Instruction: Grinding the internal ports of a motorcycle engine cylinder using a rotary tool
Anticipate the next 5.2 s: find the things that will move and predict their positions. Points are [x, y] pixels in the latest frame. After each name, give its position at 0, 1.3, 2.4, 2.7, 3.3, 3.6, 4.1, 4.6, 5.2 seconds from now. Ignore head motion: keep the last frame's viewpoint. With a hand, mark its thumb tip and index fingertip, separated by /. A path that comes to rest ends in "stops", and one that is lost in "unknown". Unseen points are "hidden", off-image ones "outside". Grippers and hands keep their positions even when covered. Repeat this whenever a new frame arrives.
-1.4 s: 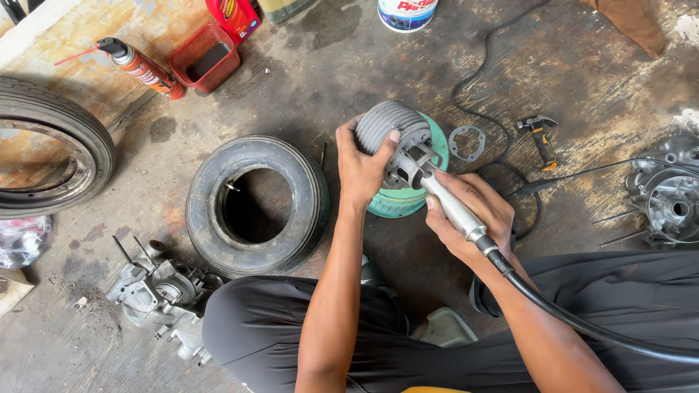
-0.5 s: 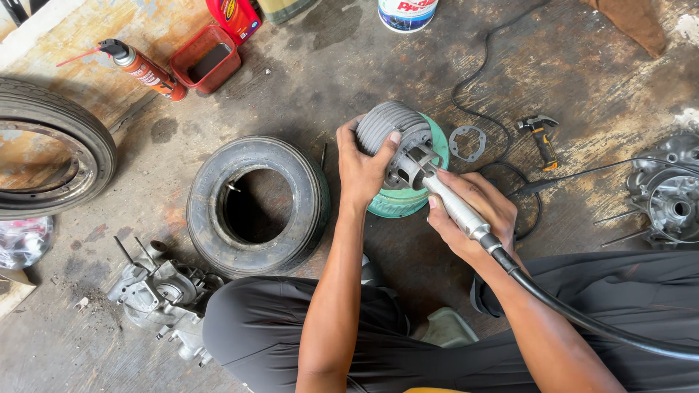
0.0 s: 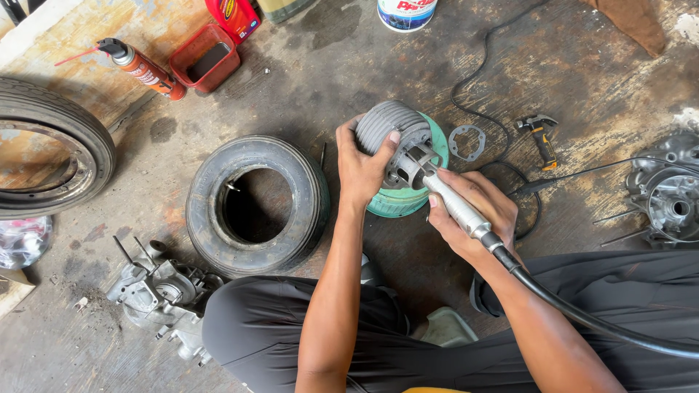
silver flexible-shaft rotary tool: [455, 205] [460, 201] [463, 198] [464, 198] [465, 199] [468, 202] [474, 204] [469, 199] [467, 201]
right hand: [429, 190]/[437, 174] [433, 187]/[438, 168] [436, 186]/[441, 167] [437, 185]/[442, 168] [438, 187]/[443, 169] [440, 190]/[444, 171] [446, 187]/[449, 171] [441, 186]/[444, 168] [438, 188]/[442, 170]

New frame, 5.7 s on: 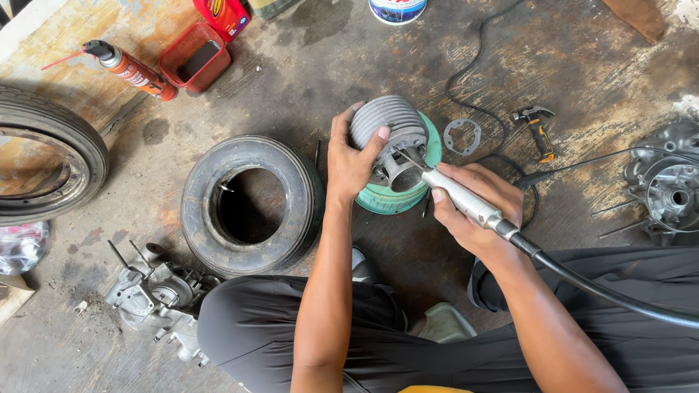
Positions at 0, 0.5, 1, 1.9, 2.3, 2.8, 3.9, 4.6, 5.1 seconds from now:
silver flexible-shaft rotary tool: [461, 198] [462, 198] [462, 197] [485, 193] [489, 198] [482, 209] [461, 225] [445, 231] [436, 224]
left hand: [389, 135]/[363, 106] [389, 135]/[363, 106] [390, 135]/[363, 105] [370, 116]/[347, 99] [372, 124]/[342, 116] [382, 140]/[344, 108] [357, 124]/[348, 115] [340, 137]/[342, 126] [346, 141]/[346, 128]
right hand: [431, 182]/[436, 166] [434, 184]/[440, 166] [434, 182]/[440, 165] [459, 175]/[463, 156] [467, 185]/[467, 163] [459, 191]/[459, 172] [435, 213]/[433, 193] [423, 219]/[424, 198] [415, 213]/[414, 195]

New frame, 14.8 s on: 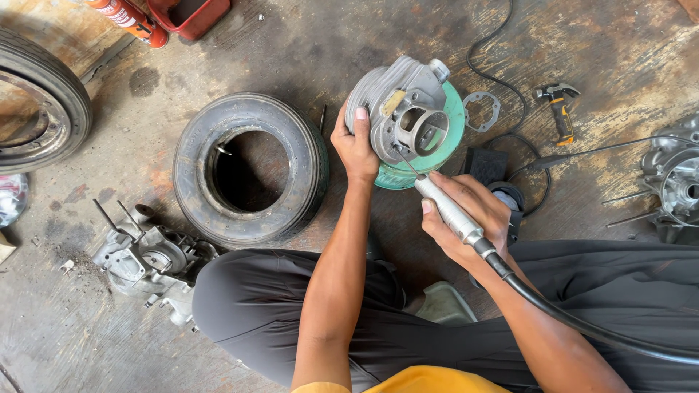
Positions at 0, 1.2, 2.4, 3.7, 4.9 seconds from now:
left hand: [363, 113]/[359, 93] [358, 111]/[359, 93] [359, 93]/[367, 100] stops

